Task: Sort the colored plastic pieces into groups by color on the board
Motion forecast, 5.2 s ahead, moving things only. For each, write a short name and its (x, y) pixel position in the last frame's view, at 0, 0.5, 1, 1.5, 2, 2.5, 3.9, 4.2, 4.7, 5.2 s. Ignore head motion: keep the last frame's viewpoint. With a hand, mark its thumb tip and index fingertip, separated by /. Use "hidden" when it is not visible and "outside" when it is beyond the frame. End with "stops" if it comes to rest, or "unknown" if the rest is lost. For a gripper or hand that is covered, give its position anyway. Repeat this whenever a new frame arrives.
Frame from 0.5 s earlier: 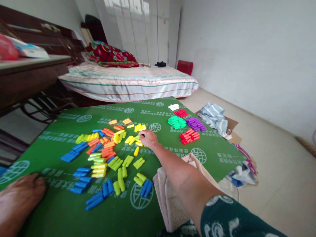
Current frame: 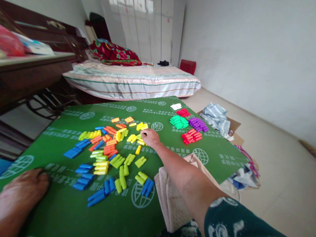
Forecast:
right hand: (143, 135)/(140, 136) (143, 136)/(140, 137) (143, 139)/(140, 140) (143, 141)/(140, 143) (142, 142)/(140, 143) (142, 141)/(141, 143) (141, 140)/(138, 142) (142, 140)/(139, 141) (141, 140)/(139, 141) (132, 134)/(130, 134)

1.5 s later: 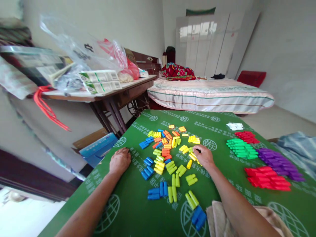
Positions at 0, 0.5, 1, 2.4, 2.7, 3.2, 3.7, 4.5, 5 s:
left hand: (129, 153)/(129, 151) (133, 145)/(131, 144) (138, 139)/(133, 140) (138, 136)/(133, 139) (139, 136)/(133, 139) (139, 136)/(133, 138) (138, 138)/(133, 139) stops
right hand: (195, 150)/(191, 150) (194, 150)/(192, 151) (194, 150)/(192, 151) (194, 148)/(191, 149) (194, 148)/(191, 148) (194, 148)/(191, 149) (187, 140)/(185, 139) (179, 130)/(177, 127) unknown

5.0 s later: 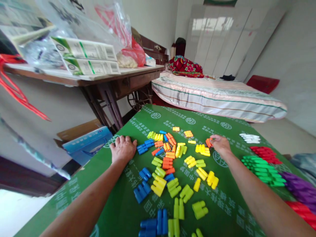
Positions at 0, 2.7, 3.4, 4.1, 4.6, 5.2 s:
orange plastic block: (188, 134) (188, 134) (188, 134) (188, 134) (188, 134) (233, 137)

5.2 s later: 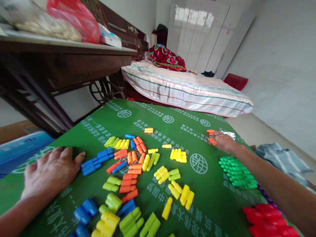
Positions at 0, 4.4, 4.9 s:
orange plastic block: (212, 140) (220, 137) (220, 137)
right hand: (217, 143)/(211, 140) outside/(267, 236) outside

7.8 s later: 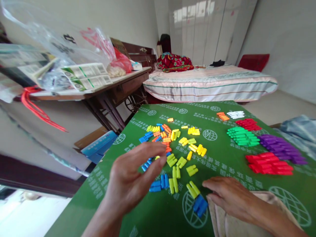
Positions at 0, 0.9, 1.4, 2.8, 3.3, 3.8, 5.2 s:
wide orange plastic block: hidden (164, 142) (193, 151) (224, 114) (223, 115) (222, 115) (228, 112)
left hand: (157, 164)/(158, 159) (162, 146)/(163, 143) (188, 157)/(192, 139) unknown
right hand: (211, 195)/(203, 193) (212, 189)/(204, 188) (201, 163)/(192, 156) (228, 115)/(222, 111) (227, 115)/(220, 113) (227, 115)/(221, 112) (211, 225)/(213, 225)

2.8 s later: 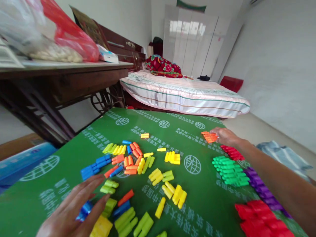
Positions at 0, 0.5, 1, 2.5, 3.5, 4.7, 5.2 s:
orange two-peg plastic block: (131, 170) (131, 170) (131, 170) hidden (164, 232) outside outside

